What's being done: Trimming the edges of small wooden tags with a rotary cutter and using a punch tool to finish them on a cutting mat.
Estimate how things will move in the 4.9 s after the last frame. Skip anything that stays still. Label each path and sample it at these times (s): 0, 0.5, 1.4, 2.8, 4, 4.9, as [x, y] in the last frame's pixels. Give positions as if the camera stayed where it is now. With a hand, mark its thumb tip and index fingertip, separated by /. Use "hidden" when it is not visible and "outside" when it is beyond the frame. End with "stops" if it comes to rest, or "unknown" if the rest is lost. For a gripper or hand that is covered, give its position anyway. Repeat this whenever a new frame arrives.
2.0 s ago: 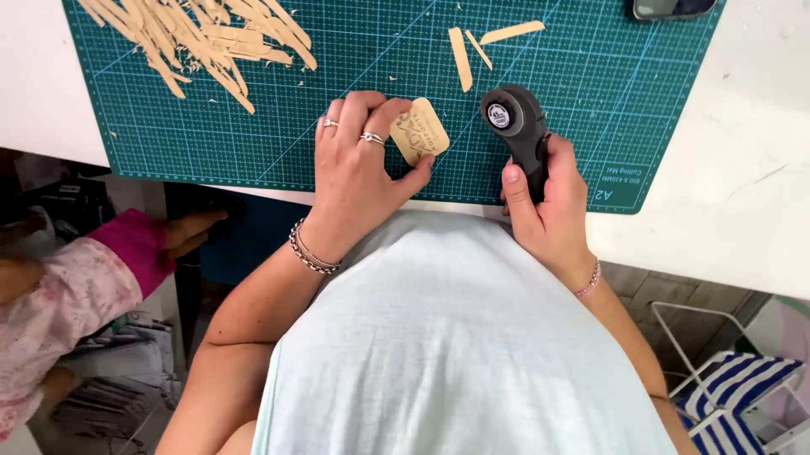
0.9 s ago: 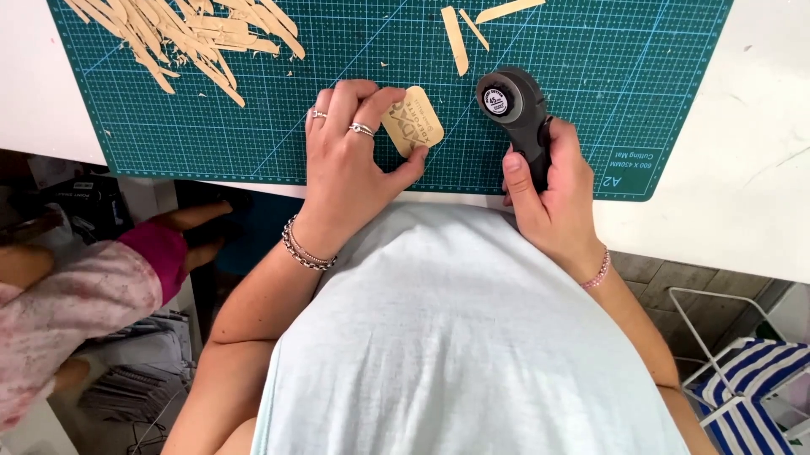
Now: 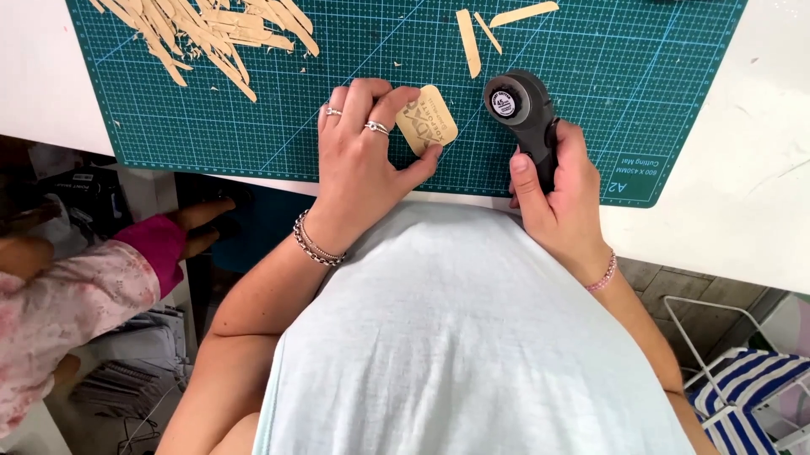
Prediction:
printed wooden tag: [427, 120] [427, 121] [427, 121] [421, 124] [419, 111] [417, 106]
dark gray rotary cutter: [534, 134] [534, 133] [513, 149] [498, 164] [511, 163] [509, 142]
left hand: [436, 141]/[413, 96] [433, 142]/[413, 98] [435, 140]/[417, 100] [433, 147]/[405, 103] [426, 133]/[401, 94] [417, 120]/[399, 92]
right hand: [519, 158]/[532, 142] [519, 158]/[532, 142] [504, 179]/[524, 150] [487, 192]/[512, 168] [498, 197]/[536, 185] [497, 177]/[537, 161]

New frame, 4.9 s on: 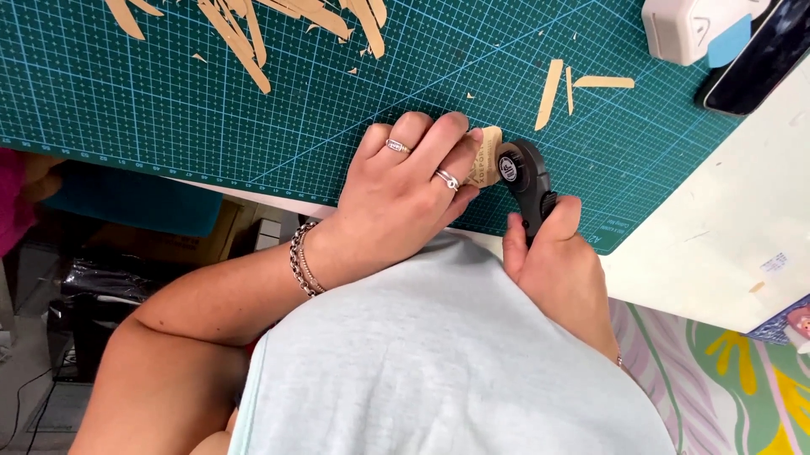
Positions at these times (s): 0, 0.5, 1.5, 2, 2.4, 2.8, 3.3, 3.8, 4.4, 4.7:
printed wooden tag: [483, 157] [481, 157] [470, 170] [476, 164] [482, 176] [484, 187] [495, 170] [496, 169] [495, 158] [493, 153]
dark gray rotary cutter: [532, 191] [530, 184] [574, 143] [598, 161] [571, 190] [566, 196] [543, 203] [530, 208] [527, 204] [528, 201]
narrow wooden offcut strip: hidden hidden [500, 145] [541, 138] stops
left hand: [473, 166]/[471, 138] [467, 166]/[467, 140] [460, 189]/[484, 140] [477, 188]/[460, 149] [449, 204]/[483, 159] [462, 201]/[495, 155] [504, 198]/[496, 143] [498, 187]/[498, 146] [498, 181]/[496, 132] [491, 173]/[492, 125]
right hand: [513, 222]/[556, 219] [513, 216]/[556, 212] [503, 164]/[575, 160] [563, 172]/[598, 180] [540, 209]/[568, 208] [548, 223]/[563, 205] [532, 233]/[546, 208] [519, 239]/[537, 213] [509, 234]/[535, 230] [507, 230]/[541, 225]

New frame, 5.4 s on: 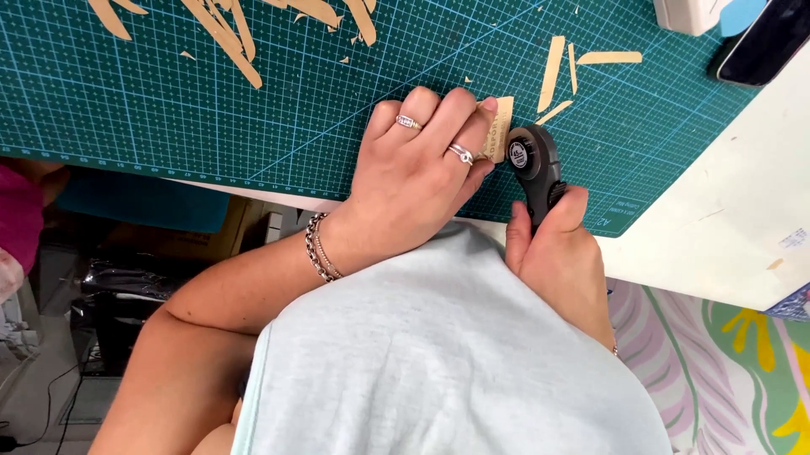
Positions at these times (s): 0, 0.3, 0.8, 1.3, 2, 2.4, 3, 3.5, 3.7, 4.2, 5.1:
printed wooden tag: [497, 130] [497, 128] [491, 128] [493, 144] [485, 149] [477, 155] [497, 165] [499, 158] [502, 158] [538, 163] [612, 174]
dark gray rotary cutter: [540, 183] [544, 176] [543, 163] [557, 108] [619, 106] [612, 110] [610, 177] [600, 189] [600, 189] [609, 194] [631, 241]
left hand: [493, 140]/[486, 103] [491, 133]/[484, 104] [479, 125]/[478, 110] [489, 165]/[485, 121] [477, 182]/[463, 121] [441, 164]/[476, 134] [468, 180]/[497, 136] [481, 178]/[501, 134] [479, 173]/[512, 132] [511, 178]/[550, 140] [578, 188]/[631, 152]
right hand: [517, 209]/[557, 204] [519, 202]/[560, 198] [520, 190]/[564, 183] [518, 135]/[568, 125] [570, 130]/[624, 127] [563, 133]/[622, 127] [571, 191]/[607, 184] [571, 210]/[592, 200] [574, 209]/[593, 202] [586, 214]/[602, 208] [617, 261]/[618, 243]

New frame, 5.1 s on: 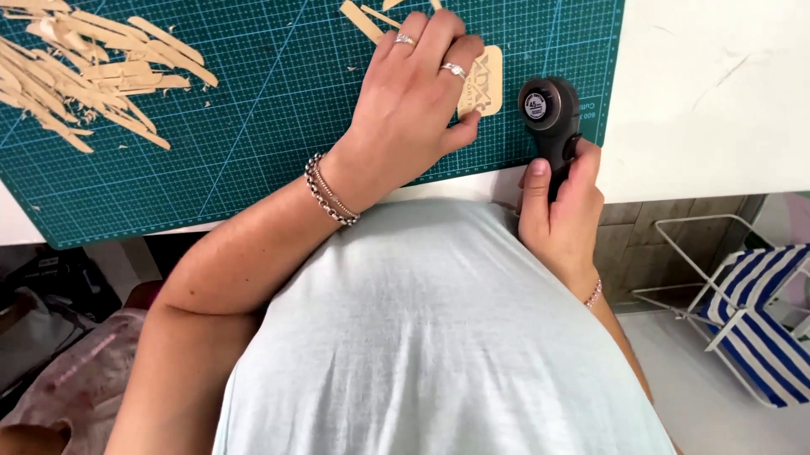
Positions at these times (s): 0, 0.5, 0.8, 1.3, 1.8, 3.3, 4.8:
printed wooden tag: [482, 82] [498, 76] [498, 75] [498, 76] [499, 77] [495, 76] [493, 51]
dark gray rotary cutter: [557, 139] [556, 146] [549, 145] [546, 145] [543, 145] [535, 147] [546, 141]
left hand: [470, 113]/[472, 52] [487, 109]/[490, 46] [488, 107]/[490, 46] [490, 108]/[491, 46] [489, 110]/[490, 48] [486, 108]/[474, 59] [478, 53]/[480, 45]
right hand: [539, 164]/[558, 149] [540, 169]/[562, 157] [535, 166]/[559, 154] [532, 167]/[555, 153] [531, 166]/[553, 154] [519, 172]/[546, 176] [524, 169]/[568, 167]

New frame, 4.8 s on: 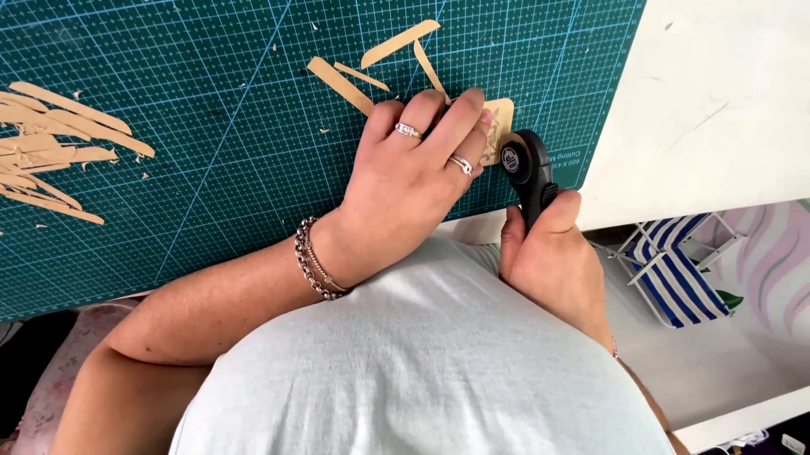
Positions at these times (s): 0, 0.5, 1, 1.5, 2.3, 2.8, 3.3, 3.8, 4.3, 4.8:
printed wooden tag: [496, 129] [492, 127] [482, 137] [463, 159] [282, 159] [260, 196] [260, 196] [298, 191] [305, 204] [247, 208]
dark gray rotary cutter: [534, 187] [537, 165] [550, 112] [609, 164] [658, 248] stops
white and blue corner punch: hidden outside outside outside [397, 99] [364, 166] [385, 185] [371, 149] [370, 155] [370, 168]
left hand: [479, 126]/[483, 120] [464, 127]/[476, 119] [473, 160]/[476, 111] [453, 170]/[444, 152] [280, 166]/[186, 126] [269, 198]/[171, 176] [263, 213]/[198, 228] [309, 201]/[253, 197] [320, 209]/[273, 197] [242, 213]/[178, 220]
right hand: [511, 214]/[553, 214] [513, 194]/[559, 193] [533, 136]/[567, 128] [572, 157]/[620, 92] [358, 160]/outside [387, 186]/[362, 35] [428, 224]/[397, 29] [400, 190]/[383, 18] [385, 184]/[388, 48] [398, 201]/[385, 56]

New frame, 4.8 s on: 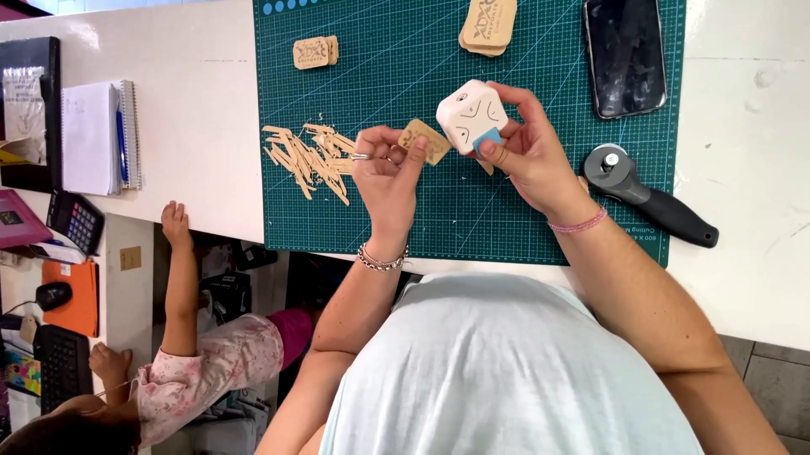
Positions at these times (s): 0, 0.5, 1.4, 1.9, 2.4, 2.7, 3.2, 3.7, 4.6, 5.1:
printed wooden tag: [424, 142] [427, 145] [432, 144] [442, 155] [432, 149] [432, 153] [423, 153] [386, 108] [308, 47] [308, 47]
white and blue corner punch: [472, 118] [467, 128] [472, 117] [473, 128] [476, 115] [467, 126] [524, 77] [525, 84] [610, 34] [613, 32]
left hand: [422, 140]/[401, 140] [428, 143]/[405, 144] [429, 149]/[414, 152] [442, 162]/[429, 161] [434, 155]/[406, 143] [436, 157]/[408, 146] [425, 158]/[420, 139] [372, 103]/[368, 93] [577, 231]/[588, 174] [556, 128]/[530, 71]
right hand: [482, 144]/[488, 92] [472, 155]/[482, 100] [480, 147]/[487, 96] [476, 153]/[492, 113] [485, 142]/[490, 91] [479, 153]/[478, 101] [528, 105]/[543, 57] [528, 98]/[549, 52] [615, 54]/[644, 18] [618, 51]/[648, 11]

